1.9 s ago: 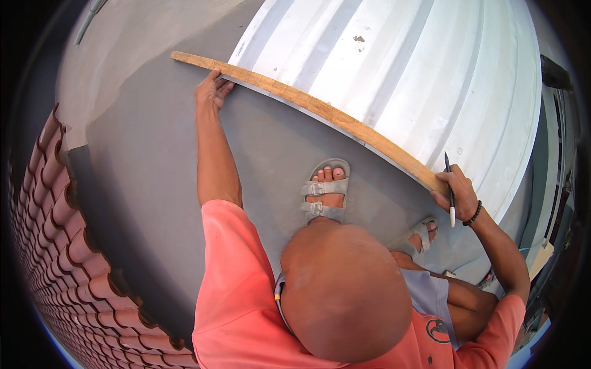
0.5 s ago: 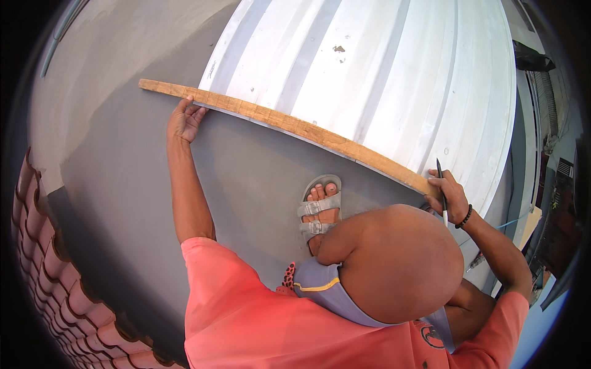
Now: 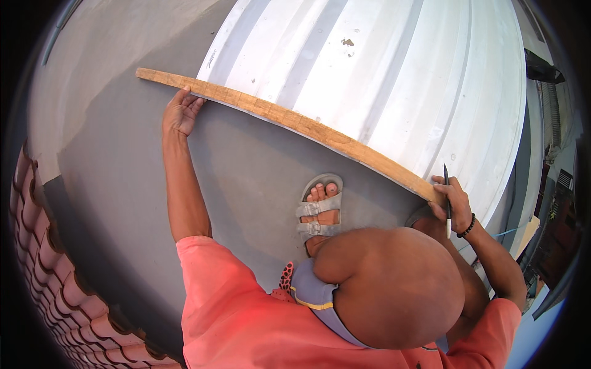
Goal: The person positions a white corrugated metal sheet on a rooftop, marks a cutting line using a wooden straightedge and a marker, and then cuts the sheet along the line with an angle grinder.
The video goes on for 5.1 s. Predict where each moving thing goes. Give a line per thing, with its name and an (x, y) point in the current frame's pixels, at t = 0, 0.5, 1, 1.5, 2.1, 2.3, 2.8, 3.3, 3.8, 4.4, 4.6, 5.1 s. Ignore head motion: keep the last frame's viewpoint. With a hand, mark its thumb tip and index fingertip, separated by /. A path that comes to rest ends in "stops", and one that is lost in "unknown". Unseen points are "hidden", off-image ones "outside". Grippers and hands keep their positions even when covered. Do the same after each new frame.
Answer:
black marker with white cap: (448, 201) (448, 199) (449, 195) (449, 197) (448, 200) (448, 200) (447, 201) (447, 201) (448, 200) (386, 130) (319, 91) (352, 128)

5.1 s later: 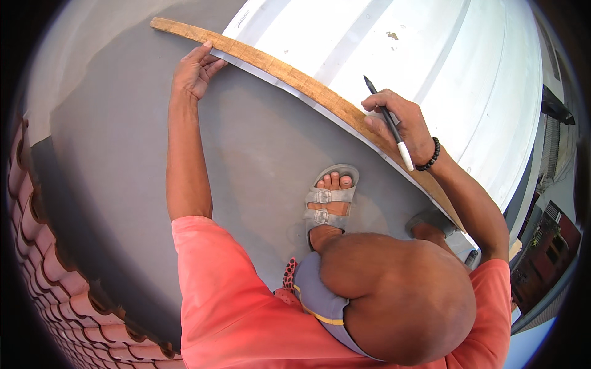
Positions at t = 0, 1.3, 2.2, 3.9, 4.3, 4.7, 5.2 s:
black marker with white cap: (390, 123) (429, 179) (429, 183) (378, 119) (376, 117) (376, 118) (368, 118)
right hand: (368, 118)/(368, 103) (412, 183)/(418, 167) (410, 185)/(420, 172) (360, 112)/(355, 101) (358, 112)/(355, 100) (358, 112)/(354, 101) (350, 112)/(350, 103)

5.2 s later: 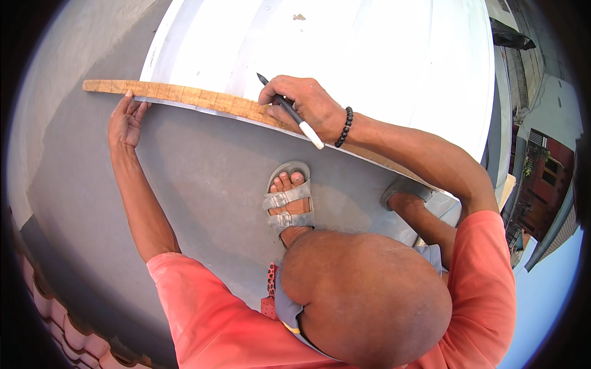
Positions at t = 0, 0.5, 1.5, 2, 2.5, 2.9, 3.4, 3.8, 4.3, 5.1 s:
wooden straightedge: (245, 108) (243, 108) (243, 108) (242, 106) (241, 104) (241, 103) (249, 96) (136, 81) stops
black marker with white cap: (291, 111) (290, 112) (291, 112) (294, 110) (295, 105) (296, 104) (227, 72) (160, 79) (158, 85) (153, 99)
left hand: (129, 91)/(136, 93) (129, 91)/(136, 92) (131, 90)/(137, 92) (132, 90)/(140, 92) (132, 90)/(139, 91) (133, 88)/(140, 90) (135, 87)/(143, 88) (139, 85)/(144, 88) stops
right hand: (271, 111)/(267, 102) (270, 111)/(265, 104) (272, 111)/(267, 104) (272, 111)/(269, 104) (271, 108)/(270, 103) (271, 106)/(271, 101) (190, 87)/(187, 76) (146, 92)/(146, 88) (147, 95)/(148, 87) (151, 104)/(144, 101)

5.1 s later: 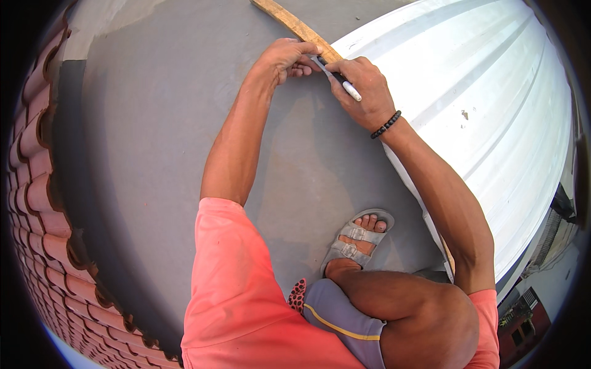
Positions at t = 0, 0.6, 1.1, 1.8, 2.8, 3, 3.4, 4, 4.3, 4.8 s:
wooden straightedge: (319, 44) (333, 57) (331, 56) (338, 63) (344, 69) (403, 148) (388, 127) (395, 139) (402, 149) (400, 146)
black marker with white cap: (340, 77) (332, 79) (339, 79) (351, 86) (354, 95) (357, 87) (347, 68) (360, 85) (362, 96) (369, 95)
right hand: (334, 79)/(330, 70) (330, 81)/(326, 72) (333, 80)/(332, 74) (344, 87)/(343, 80) (349, 97)/(346, 93) (351, 90)/(350, 87) (344, 77)/(346, 74) (356, 87)/(354, 84) (359, 98)/(357, 93) (367, 98)/(366, 99)

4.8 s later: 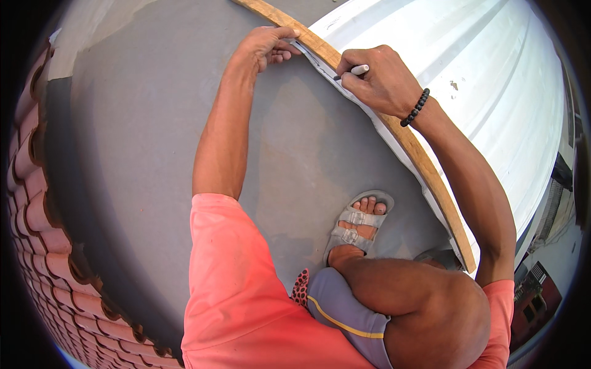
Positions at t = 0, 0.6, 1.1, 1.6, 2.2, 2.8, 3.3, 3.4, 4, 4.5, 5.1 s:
wooden straightedge: (392, 124) (397, 132) (368, 95) (378, 105) (382, 112) stops
black marker with white cap: (353, 72) (373, 81) (391, 112) (400, 125) (393, 139) (402, 150) (405, 155) (406, 155) (417, 163) (435, 182) (438, 206)
left hand: (300, 33)/(294, 38) (298, 33)/(294, 38) (298, 33)/(293, 38) (297, 33)/(292, 38) (294, 32)/(290, 38) (291, 31)/(290, 36) stops
right hand: (351, 75)/(351, 77) (367, 83)/(369, 88) (391, 115)/(389, 115) (402, 130)/(402, 130) (403, 155)/(401, 151) (409, 162)/(406, 156) (409, 164)/(408, 160) (411, 164)/(409, 160) (419, 167)/(418, 165) (433, 184)/(435, 183) (439, 212)/(447, 210)

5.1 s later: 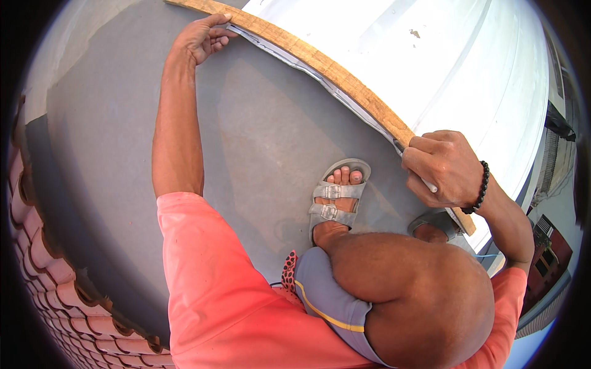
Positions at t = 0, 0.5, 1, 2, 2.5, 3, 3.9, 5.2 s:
wooden straightedge: (340, 78) (338, 79) (333, 79) (325, 82) (329, 81) (333, 79) (343, 83) (330, 64)
black marker with white cap: (414, 166) (414, 169) (414, 173) (426, 185) (422, 172) (421, 169) (428, 181) (239, 18)
right hand: (417, 173)/(425, 169) (421, 188)/(420, 181) (422, 196)/(423, 189) (429, 195)/(432, 193) (422, 178)/(422, 172) (425, 180)/(423, 171) (428, 188)/(423, 181) (237, 20)/(241, 17)

